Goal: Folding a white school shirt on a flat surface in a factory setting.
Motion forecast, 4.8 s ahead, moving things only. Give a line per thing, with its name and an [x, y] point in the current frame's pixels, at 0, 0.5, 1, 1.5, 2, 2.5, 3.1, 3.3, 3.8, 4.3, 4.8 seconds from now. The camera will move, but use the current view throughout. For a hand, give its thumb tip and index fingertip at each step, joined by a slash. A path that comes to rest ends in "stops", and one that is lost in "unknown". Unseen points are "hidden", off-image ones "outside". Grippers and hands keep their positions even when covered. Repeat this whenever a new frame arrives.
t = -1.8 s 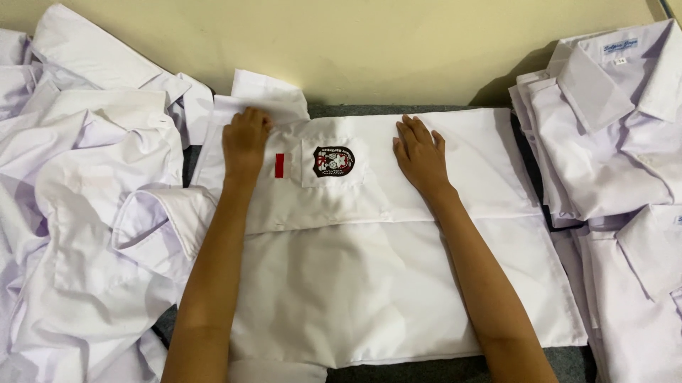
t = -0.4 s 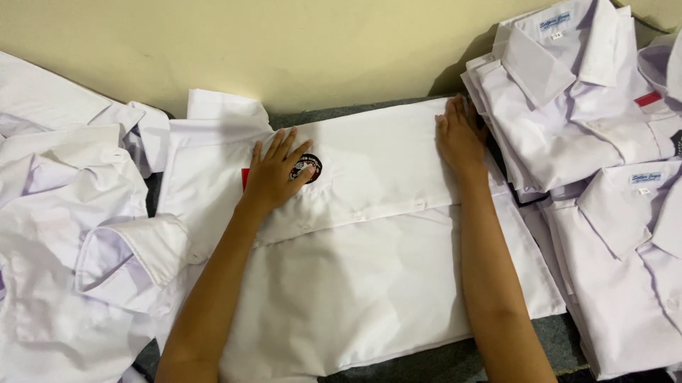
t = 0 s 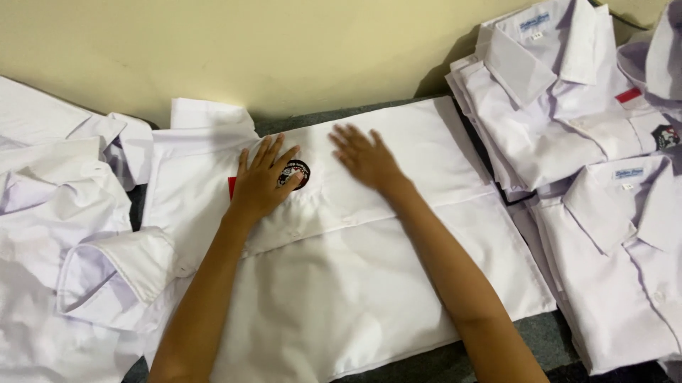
left hand: [300, 176]/[297, 148] [301, 174]/[297, 148] [290, 167]/[289, 142] [213, 156]/[200, 132] [242, 149]/[224, 122] [297, 171]/[297, 147] stops
right hand: [334, 154]/[330, 136] [429, 103]/[438, 106] [295, 178]/[294, 154] [297, 179]/[293, 155] [297, 179]/[292, 156] [341, 142]/[342, 125] [423, 114]/[431, 100] [421, 115]/[431, 99] [296, 190]/[300, 162] [409, 168]/[408, 142] [411, 161]/[416, 138]

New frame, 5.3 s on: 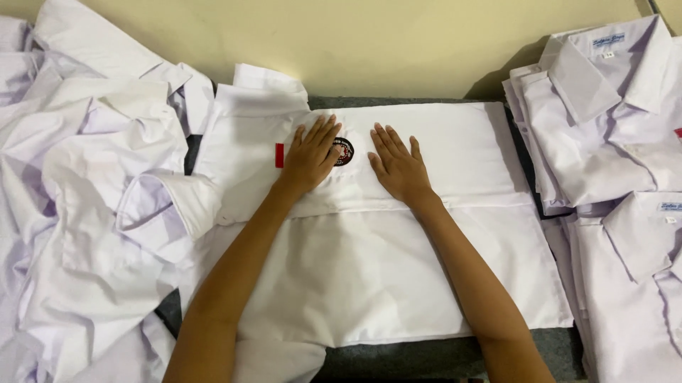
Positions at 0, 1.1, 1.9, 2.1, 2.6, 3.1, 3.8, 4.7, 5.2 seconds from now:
left hand: [340, 149]/[341, 126] [185, 139]/[194, 121] [193, 140]/[202, 125] [192, 139]/[200, 126] [193, 140]/[200, 130] stops
right hand: [370, 156]/[373, 133] [455, 143]/[453, 125] [329, 263]/[315, 239] [403, 247]/[391, 222] [504, 232]/[503, 206] [540, 245]/[553, 218] [526, 231]/[551, 238] [350, 319]/[344, 279] [465, 309]/[475, 270]

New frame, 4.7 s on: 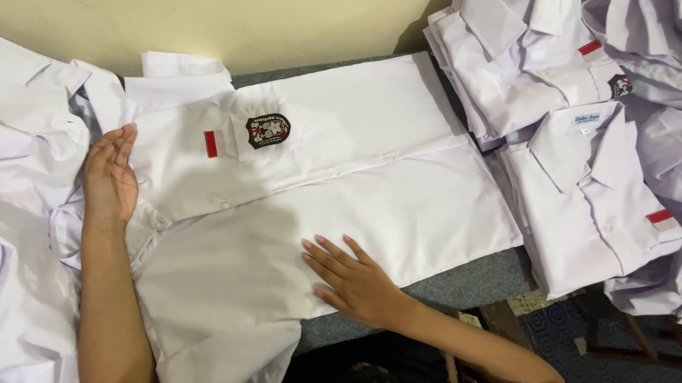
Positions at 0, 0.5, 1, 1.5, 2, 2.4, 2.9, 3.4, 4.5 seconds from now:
right hand: [316, 293]/[302, 256] [425, 258]/[428, 219] [490, 243]/[518, 227] [484, 234]/[516, 207] [458, 213]/[458, 177] [442, 210]/[447, 172] [436, 225]/[454, 180] [353, 210]/[340, 182] [346, 191]/[344, 194]

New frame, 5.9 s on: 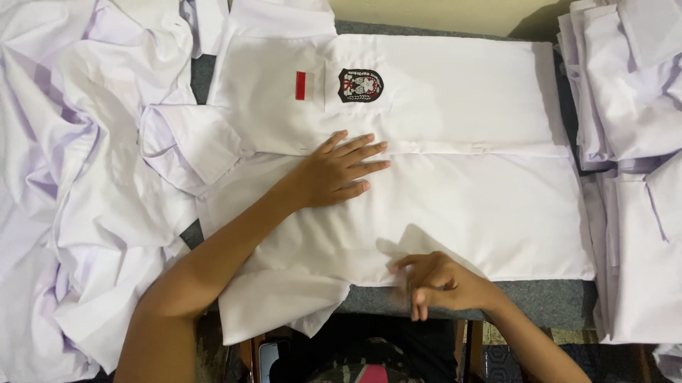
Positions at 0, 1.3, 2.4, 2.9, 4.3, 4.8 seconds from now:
left hand: [366, 185]/[389, 163] [330, 129]/[351, 135] [299, 93]/[324, 102] [303, 98]/[327, 103] [304, 98]/[324, 109] [304, 98]/[324, 108]
right hand: [415, 298]/[424, 318] [304, 303]/[283, 288] [233, 307]/[209, 265] [254, 261]/[247, 247] [248, 269]/[229, 227] [241, 280]/[224, 238]

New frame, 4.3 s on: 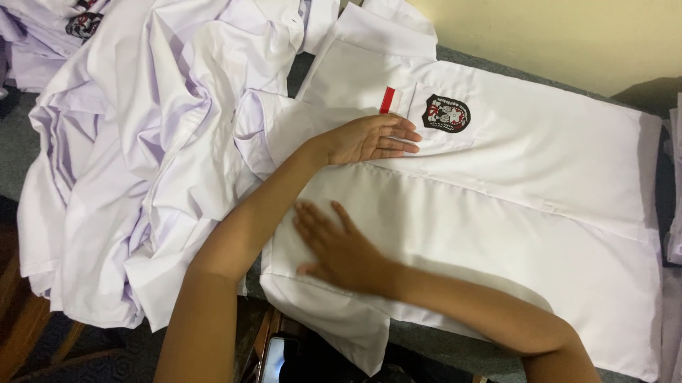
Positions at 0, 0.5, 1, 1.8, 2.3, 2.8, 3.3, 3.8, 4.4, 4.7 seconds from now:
left hand: [401, 117]/[414, 131] [400, 117]/[415, 131] [398, 120]/[415, 128] [401, 121]/[417, 128] [411, 200]/[430, 200] [293, 115]/[291, 118] [311, 140]/[313, 134] [330, 158]/[316, 139] [341, 149]/[323, 145] [336, 139]/[324, 140]
right hand: [301, 266]/[293, 221] [293, 276]/[287, 231] [373, 273]/[364, 233] [619, 292]/[648, 271] [464, 209]/[460, 185] [314, 151]/[321, 131] [358, 108]/[355, 122] [344, 127]/[345, 130] [338, 125]/[345, 130] [336, 135]/[343, 141]

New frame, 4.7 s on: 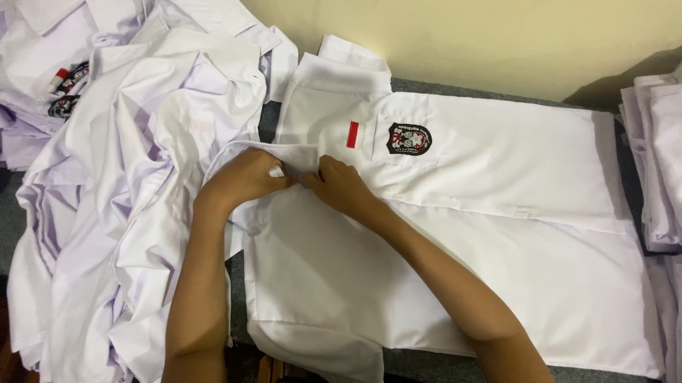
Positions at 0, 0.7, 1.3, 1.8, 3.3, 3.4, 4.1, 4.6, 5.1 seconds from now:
left hand: [301, 182]/[292, 183] [305, 193]/[298, 188] [311, 184]/[307, 183] [303, 180]/[292, 174] [275, 160]/[266, 177] [273, 161]/[265, 177] [273, 158]/[266, 168] [272, 159]/[264, 167] [280, 157]/[257, 177]
right hand: [305, 175]/[315, 179] [307, 185]/[321, 198] [302, 184]/[311, 190] [299, 193]/[308, 189] [315, 179]/[321, 188] [314, 181]/[319, 188] [313, 180]/[314, 179] [327, 183]/[316, 182] [325, 182]/[314, 187]

